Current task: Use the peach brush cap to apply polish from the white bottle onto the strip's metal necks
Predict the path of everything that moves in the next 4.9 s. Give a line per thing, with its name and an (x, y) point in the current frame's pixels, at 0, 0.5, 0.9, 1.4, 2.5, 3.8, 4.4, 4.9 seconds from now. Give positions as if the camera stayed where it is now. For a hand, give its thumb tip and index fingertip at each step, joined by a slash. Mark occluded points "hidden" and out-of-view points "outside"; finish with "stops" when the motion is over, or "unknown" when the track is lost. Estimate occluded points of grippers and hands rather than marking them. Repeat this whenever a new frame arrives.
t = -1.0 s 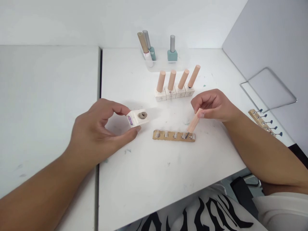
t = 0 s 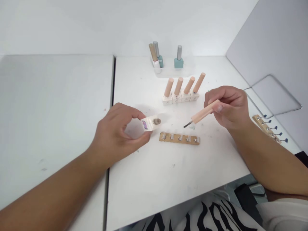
white nail polish bottle: (151, 123) (155, 127) (154, 127) (156, 128) stops
peach brush cap: (205, 112) (191, 125) (188, 126) (183, 130) (177, 130) stops
left hand: (147, 128)/(144, 123) (151, 130)/(148, 127) (150, 131)/(148, 127) (150, 132)/(149, 127) (148, 131)/(149, 130) stops
right hand: (212, 105)/(211, 108) (200, 128)/(200, 123) (197, 131)/(196, 126) (190, 134)/(189, 134) (182, 135)/(187, 133) (183, 134)/(189, 132) stops

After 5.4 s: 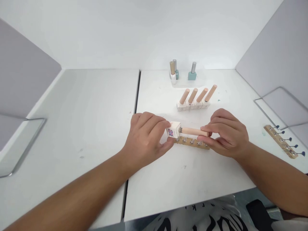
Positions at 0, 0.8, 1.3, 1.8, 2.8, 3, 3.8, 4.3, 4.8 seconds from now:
white nail polish bottle: (174, 130) (174, 129) (172, 128) (170, 128) (166, 126) stops
peach brush cap: (195, 132) (192, 133) (197, 129) (201, 122) (209, 128) (209, 129) (209, 126) stops
left hand: (168, 132)/(169, 130) (167, 132)/(169, 130) (165, 132)/(167, 129) (166, 131)/(165, 128) (163, 127)/(160, 125) stops
right hand: (197, 135)/(205, 135) (198, 138)/(198, 138) (202, 133)/(203, 132) (208, 122)/(206, 119) (212, 122)/(211, 122) (211, 122)/(210, 122) (212, 120)/(211, 120) stops

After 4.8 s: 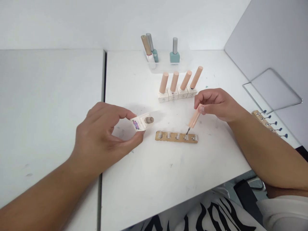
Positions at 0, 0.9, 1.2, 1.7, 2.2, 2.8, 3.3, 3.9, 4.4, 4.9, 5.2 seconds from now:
white nail polish bottle: (141, 122) (141, 122) (141, 122) (141, 122) (142, 122) (151, 126) (152, 127) (153, 126) stops
peach brush cap: (195, 117) (196, 117) (197, 119) (197, 121) (197, 120) (188, 117) (180, 121) (174, 124) (175, 123) (175, 123) (173, 124)
left hand: (139, 124)/(133, 122) (138, 125)/(131, 122) (138, 124)/(132, 121) (139, 125)/(132, 122) (139, 126)/(131, 122) (146, 130)/(144, 126) stops
right hand: (197, 110)/(197, 111) (199, 110)/(197, 109) (199, 112)/(198, 111) (199, 115)/(198, 114) (199, 114)/(198, 113) (197, 117)/(195, 113) (186, 123)/(187, 121) (179, 127)/(182, 124) stops

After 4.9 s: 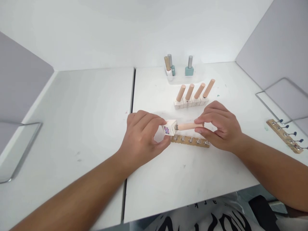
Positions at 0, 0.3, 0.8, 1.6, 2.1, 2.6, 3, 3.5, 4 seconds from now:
white nail polish bottle: (170, 128) (169, 127) (166, 127) (161, 126) stops
peach brush cap: (190, 126) (188, 127) (201, 117) (214, 124) (213, 124) (214, 122) (213, 126) (212, 122) (213, 123)
left hand: (165, 131)/(166, 127) (165, 131)/(165, 127) (163, 130)/(162, 127) (159, 128)/(155, 124) (160, 128)/(154, 124) (163, 128)/(153, 123) (160, 128)/(154, 123) stops
right hand: (194, 129)/(196, 128) (193, 130)/(195, 128) (207, 116)/(206, 115) (217, 119)/(216, 119) (214, 120)/(214, 120) (216, 117)/(216, 117) (215, 121)/(214, 120) (215, 118)/(214, 117) (216, 118)/(216, 117)

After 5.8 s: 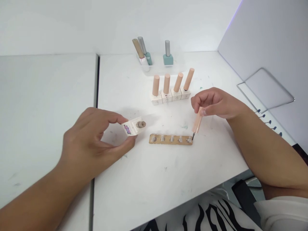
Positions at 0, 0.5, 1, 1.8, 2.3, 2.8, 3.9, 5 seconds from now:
white nail polish bottle: (133, 126) (141, 129) (143, 131) (145, 131) (145, 131) (145, 129) (146, 128) (140, 128)
peach brush cap: (198, 120) (186, 116) (174, 126) (164, 133) (164, 130) (165, 128) (165, 127) (180, 111)
left hand: (132, 130)/(124, 125) (137, 133)/(134, 129) (138, 135)/(135, 131) (140, 136)/(138, 131) (140, 135)/(138, 132) (139, 134)/(136, 129) (140, 133)/(136, 129) (137, 132)/(132, 130)
right hand: (200, 115)/(199, 114) (195, 115)/(193, 110) (183, 127)/(181, 126) (170, 137)/(174, 138) (170, 135)/(173, 136) (170, 131)/(173, 129) (169, 129)/(175, 127) (186, 102)/(189, 109)

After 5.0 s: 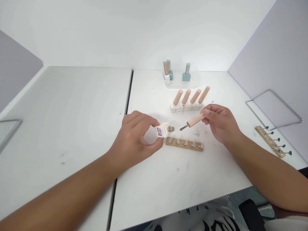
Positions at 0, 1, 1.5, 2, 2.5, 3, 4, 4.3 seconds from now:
peach brush cap: (196, 119) (203, 124) (206, 129) (207, 128) (209, 128) stops
right hand: (202, 112)/(204, 118) (202, 115)/(211, 121) (204, 120)/(214, 122) (205, 121)/(214, 122) (209, 122)/(213, 121) (212, 122)/(211, 121) (211, 126)/(212, 123) (213, 123)/(212, 121)

